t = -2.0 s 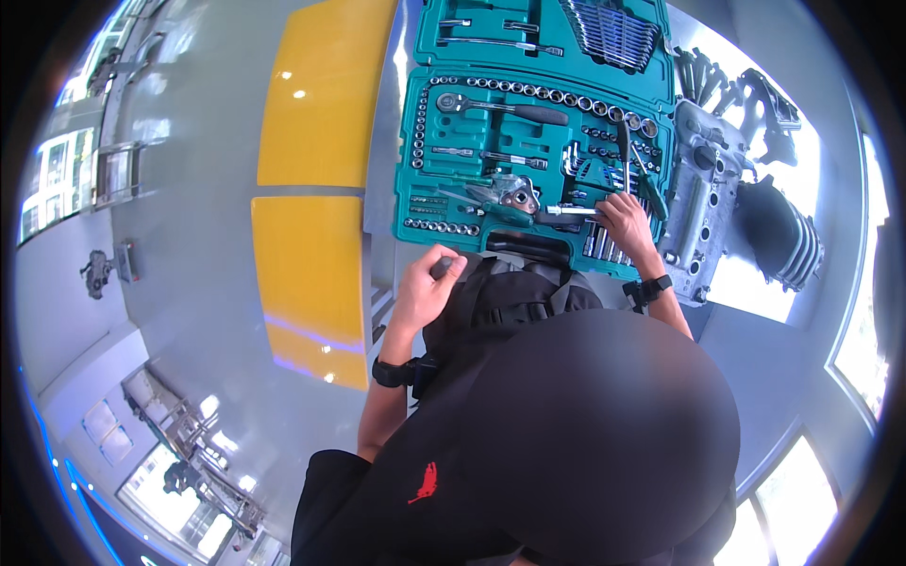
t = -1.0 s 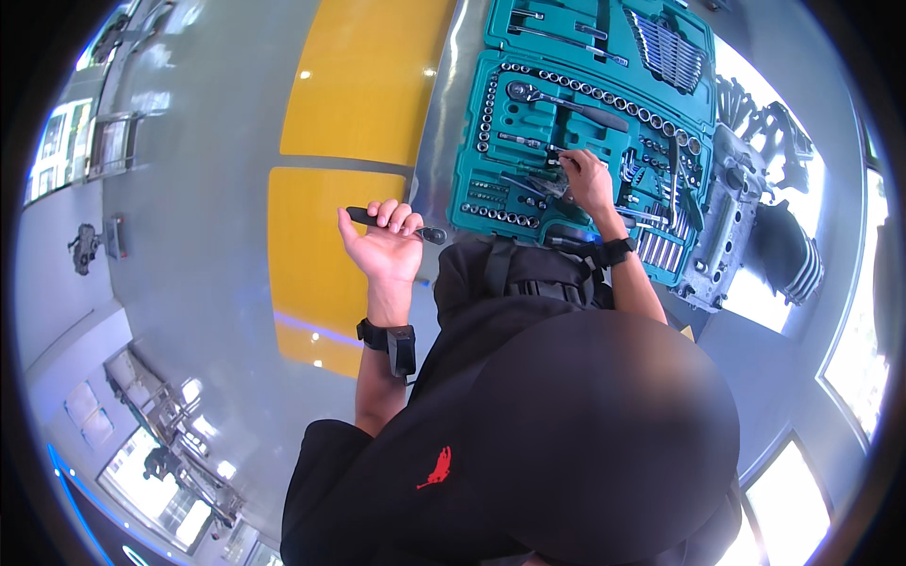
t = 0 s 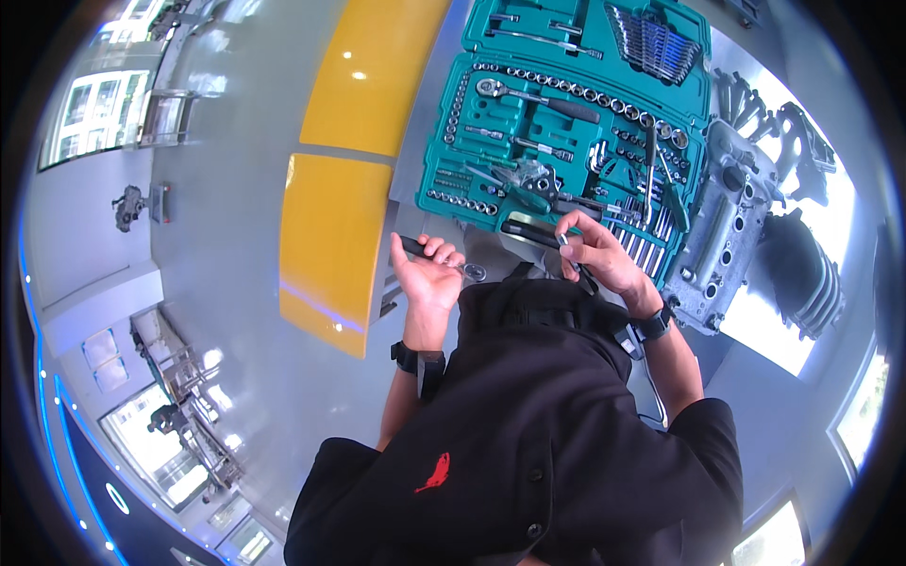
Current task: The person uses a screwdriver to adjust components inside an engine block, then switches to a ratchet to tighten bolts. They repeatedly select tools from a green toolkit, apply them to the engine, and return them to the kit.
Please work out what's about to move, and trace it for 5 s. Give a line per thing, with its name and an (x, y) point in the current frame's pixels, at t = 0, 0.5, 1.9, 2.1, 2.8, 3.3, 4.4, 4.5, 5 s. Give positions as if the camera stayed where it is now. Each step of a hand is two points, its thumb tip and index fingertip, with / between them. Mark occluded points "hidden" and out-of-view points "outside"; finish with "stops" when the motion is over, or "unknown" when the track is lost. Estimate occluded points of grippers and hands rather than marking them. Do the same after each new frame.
small black-handled ratchet: (442, 259) (481, 221) (464, 175) (417, 184) (390, 157) (391, 155) (405, 155) stops
short chrome extension bar: (566, 246) (613, 235) (593, 257) (578, 260) (494, 221) (486, 207) (557, 164) (553, 169) (563, 148)
left hand: (393, 233)/(423, 245) (432, 163)/(466, 189) (478, 165)/(492, 174) (435, 182)/(435, 184) (399, 158)/(399, 151) (400, 158)/(402, 153) (419, 155)/(420, 154) stops
right hand: (566, 251)/(562, 238) (632, 261)/(620, 243) (583, 245)/(591, 241) (557, 223)/(557, 226) (415, 176)/(415, 178) (410, 169)/(412, 165) (520, 144)/(527, 138) (524, 148)/(527, 142) (532, 134)/(540, 125)

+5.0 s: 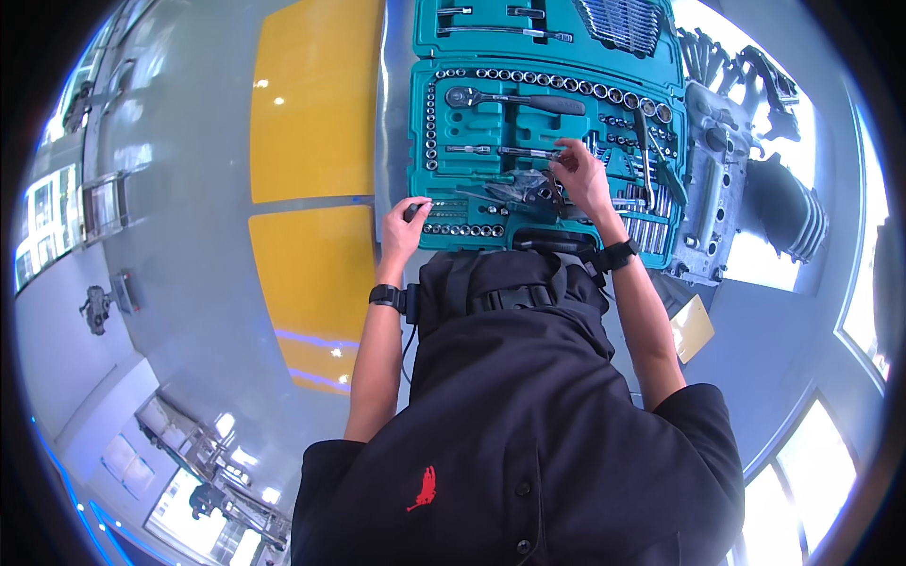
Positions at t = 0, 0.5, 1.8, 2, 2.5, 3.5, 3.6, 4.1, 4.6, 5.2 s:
small black-handled ratchet: (411, 212) (415, 213) (571, 175) (585, 177) (473, 246) (369, 287) (361, 285) (406, 257) (403, 241) (421, 228)
medium chrome extension bar: (467, 149) (467, 149) (467, 149) (467, 149) (467, 149) (467, 149) (467, 149) (467, 152) (448, 172) (469, 192)
ratchet with long extension and socket: (646, 167) (646, 167) (674, 229) (686, 207) (653, 149) (633, 167) stops
left hand: (429, 207)/(427, 204) (435, 207)/(432, 204) (585, 186)/(570, 170) (598, 183)/(583, 174) (405, 229)/(439, 249) (384, 320)/(363, 260) (382, 320)/(359, 257) (416, 282)/(408, 228) (401, 254)/(406, 222) (424, 243)/(425, 214)
right hand: (554, 166)/(558, 153) (565, 144)/(567, 143) (737, 262)/(745, 254) (740, 264)/(749, 253) (660, 205)/(658, 196) (492, 166)/(495, 162) (488, 170)/(490, 166) (466, 167)/(480, 153) (431, 189)/(439, 170) (454, 216)/(454, 195)

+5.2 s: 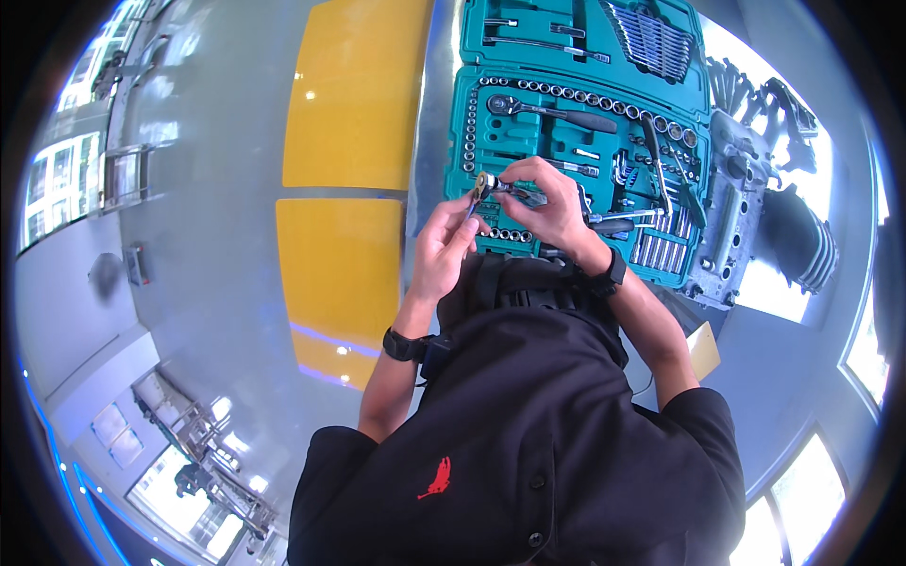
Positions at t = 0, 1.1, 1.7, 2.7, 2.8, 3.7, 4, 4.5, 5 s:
small black-handled ratchet: (471, 208) (415, 169) hidden (411, 202) (411, 209) (418, 209) (438, 207) (438, 202) (450, 198)
medium chrome extension bar: (510, 188) (505, 137) hidden (529, 157) (536, 165) (506, 149) stops
left hand: (474, 222)/(477, 196) (438, 222)/(452, 226) (431, 176)/(449, 193) (420, 200)/(436, 197) (416, 202)/(431, 199) (427, 215)/(435, 212) (448, 214)/(454, 210) (452, 211)/(457, 206) (454, 202)/(466, 201)
right hand: (505, 199)/(509, 179) (505, 223)/(510, 196) (531, 197)/(534, 172) (521, 179)/(517, 165) (521, 179)/(517, 166) (565, 146)/(557, 133) (522, 168)/(516, 151) (506, 150)/(516, 138) (571, 145)/(574, 137)

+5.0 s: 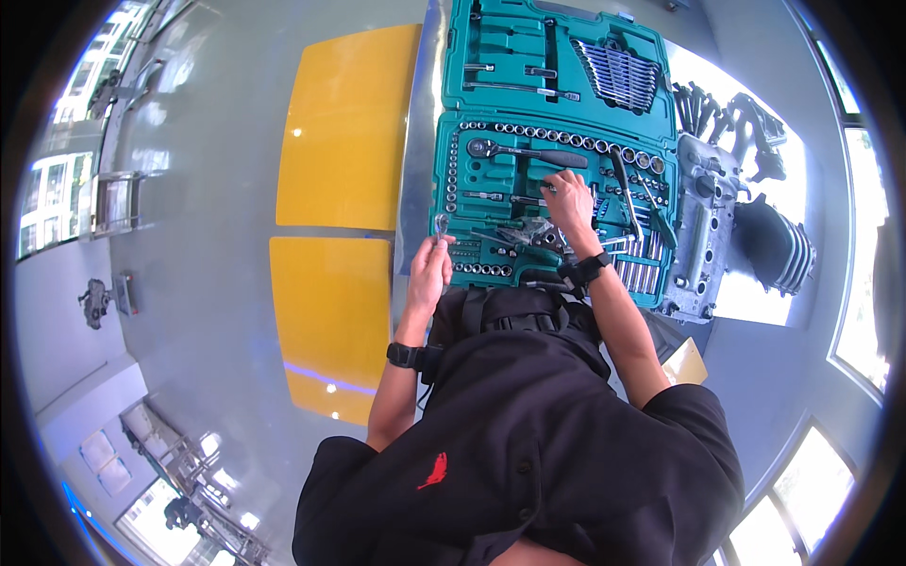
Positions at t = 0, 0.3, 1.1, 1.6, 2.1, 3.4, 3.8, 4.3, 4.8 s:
small black-handled ratchet: (439, 239) (455, 244) (600, 287) (686, 323) (690, 492) (675, 458) (697, 412) (683, 398) (672, 392)
short chrome extension bar: (555, 193) (552, 190) (622, 277) (705, 330) (687, 503) (685, 471) (700, 436) (697, 413) (688, 406)
left hand: (443, 242)/(453, 241) (456, 245)/(474, 246) (603, 301)/(601, 262) (683, 336)/(696, 315) (681, 495)/(695, 496) (685, 464)/(687, 458) (705, 419)/(708, 415) (693, 402)/(697, 402) (685, 396)/(688, 396)
right hand: (546, 187)/(548, 180) (551, 195)/(554, 189) (626, 289)/(626, 273) (710, 337)/(711, 326) (693, 508)/(690, 502) (686, 476)/(690, 476) (703, 436)/(707, 440) (699, 408)/(705, 416) (692, 398)/(699, 408)

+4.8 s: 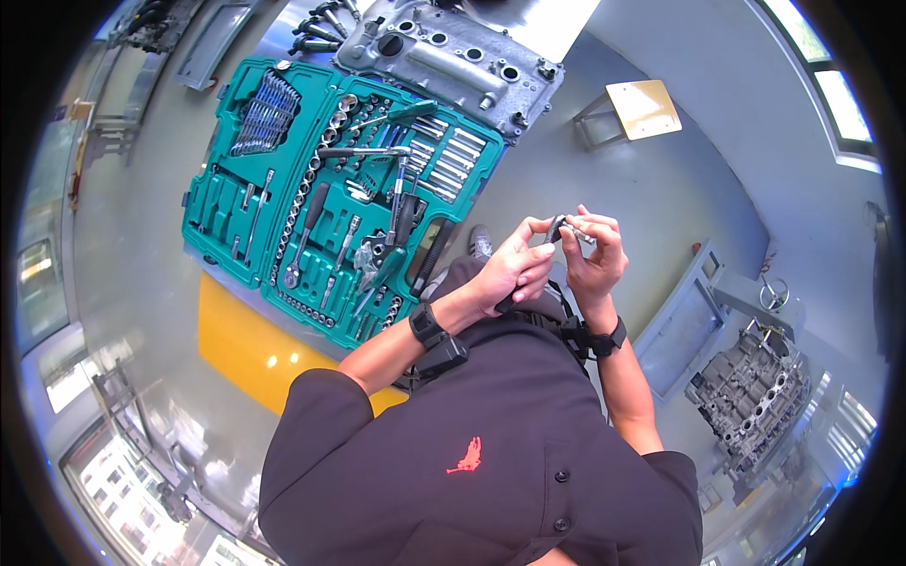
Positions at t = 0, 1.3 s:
small black-handled ratchet: (529, 265) (610, 275)
short chrome extension bar: (579, 233) (589, 250)
left hand: (549, 244)/(559, 230) (484, 196)/(491, 177)
right hand: (561, 229)/(582, 224) (594, 251)/(598, 257)

